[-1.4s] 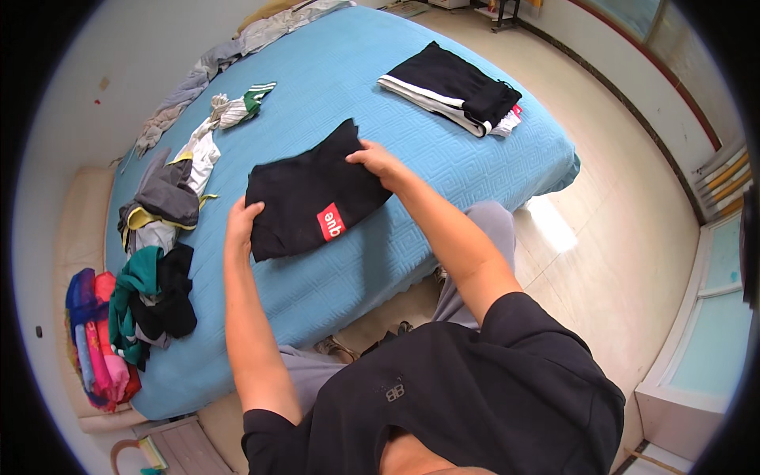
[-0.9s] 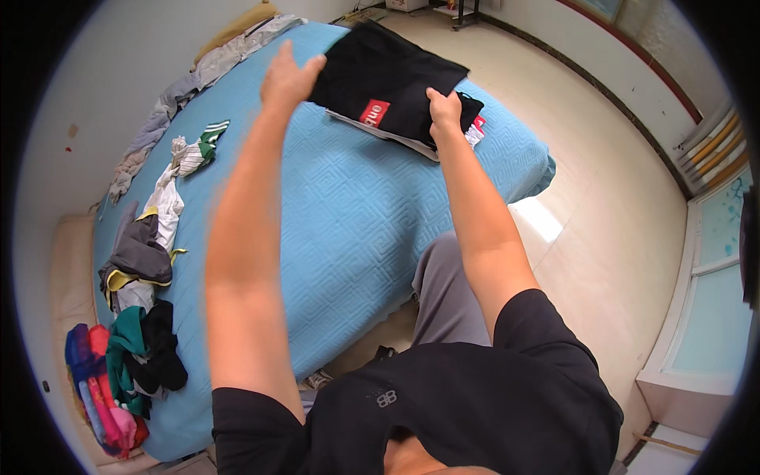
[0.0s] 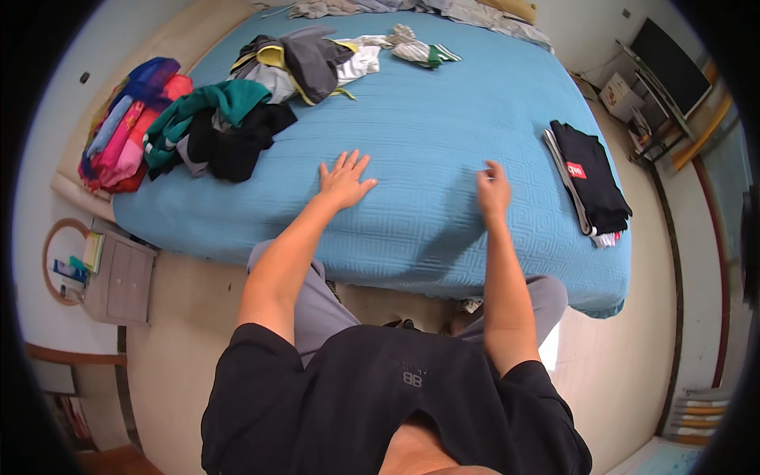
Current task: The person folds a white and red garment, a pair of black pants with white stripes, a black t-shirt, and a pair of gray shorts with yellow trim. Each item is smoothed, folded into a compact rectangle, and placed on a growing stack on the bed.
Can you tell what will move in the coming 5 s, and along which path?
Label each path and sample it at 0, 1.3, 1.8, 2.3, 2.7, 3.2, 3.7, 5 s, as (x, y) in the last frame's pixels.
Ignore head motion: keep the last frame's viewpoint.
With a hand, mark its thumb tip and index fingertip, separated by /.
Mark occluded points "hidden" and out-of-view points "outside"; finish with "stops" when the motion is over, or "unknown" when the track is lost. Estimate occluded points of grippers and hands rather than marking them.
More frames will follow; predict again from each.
gray shorts with yellow trim: (302, 59) (320, 77) (362, 145) (369, 150) (367, 154) (367, 177) (391, 175) (384, 167)
left hand: (373, 182)/(364, 158) (323, 151)/(321, 146) (336, 172)/(333, 142) (330, 162)/(334, 157) (326, 170)/(331, 170) (327, 167)/(320, 164) (340, 182)/(333, 163) (372, 220)/(372, 201)
right hand: (489, 175)/(492, 165) (335, 115)/(341, 107) (433, 179)/(432, 165) (465, 174)/(455, 159) (472, 181)/(461, 166) (443, 152)/(446, 157) (501, 159)/(507, 157) (420, 207)/(418, 198)

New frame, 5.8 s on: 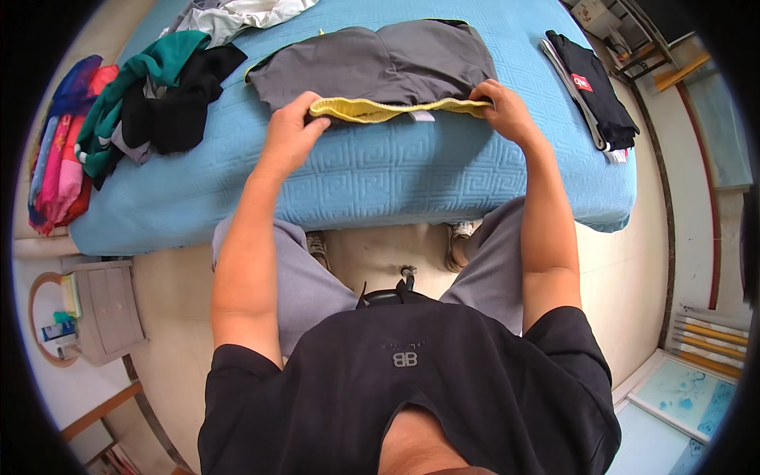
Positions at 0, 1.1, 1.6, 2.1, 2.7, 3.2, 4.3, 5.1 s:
gray shorts with yellow trim: (380, 71) (400, 148) (398, 151) (399, 148) (401, 142) (413, 158) (407, 131) (404, 149)
left hand: (324, 121)/(325, 106) (311, 66)/(313, 58) (335, 88)/(328, 77) (325, 77)/(303, 67) (335, 73)/(329, 71) (409, 76)/(399, 76) (358, 91)/(357, 34) (401, 108)/(407, 57)
right hand: (482, 108)/(472, 95) (486, 49)/(474, 44) (463, 82)/(463, 71) (454, 66)/(471, 57) (454, 62)/(453, 60) (413, 78)/(418, 69) (484, 72)/(466, 40) (434, 115)/(443, 75)

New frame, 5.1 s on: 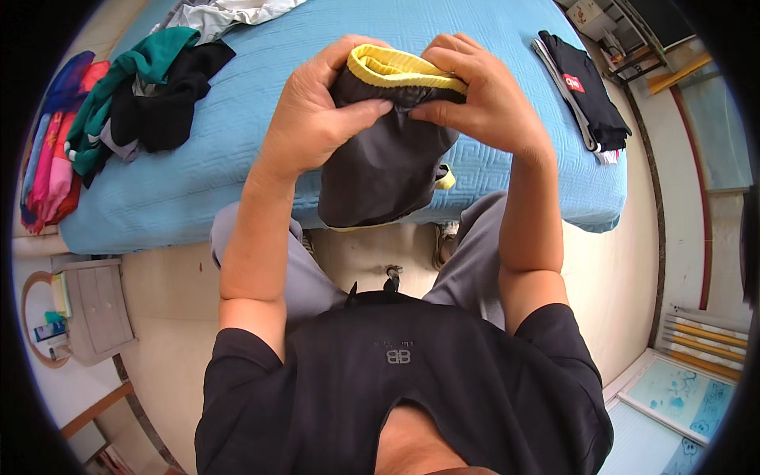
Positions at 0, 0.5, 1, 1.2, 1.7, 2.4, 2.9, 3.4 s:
gray shorts with yellow trim: (386, 148) (418, 108) (390, 93) stops
left hand: (384, 106)/(389, 55) (343, 148)/(359, 111) (325, 78)/(310, 61) (375, 122)/(363, 98) (367, 134)/(359, 93) (355, 108)/(328, 69) (370, 134)/(347, 90) (364, 138)/(348, 95)
right hand: (418, 114)/(427, 72) (501, 46)/(499, 29) (454, 67)/(454, 73) (453, 70)/(454, 74) (458, 78)/(472, 74) (415, 90)/(430, 60) (463, 62)/(479, 65) (457, 67)/(476, 65)

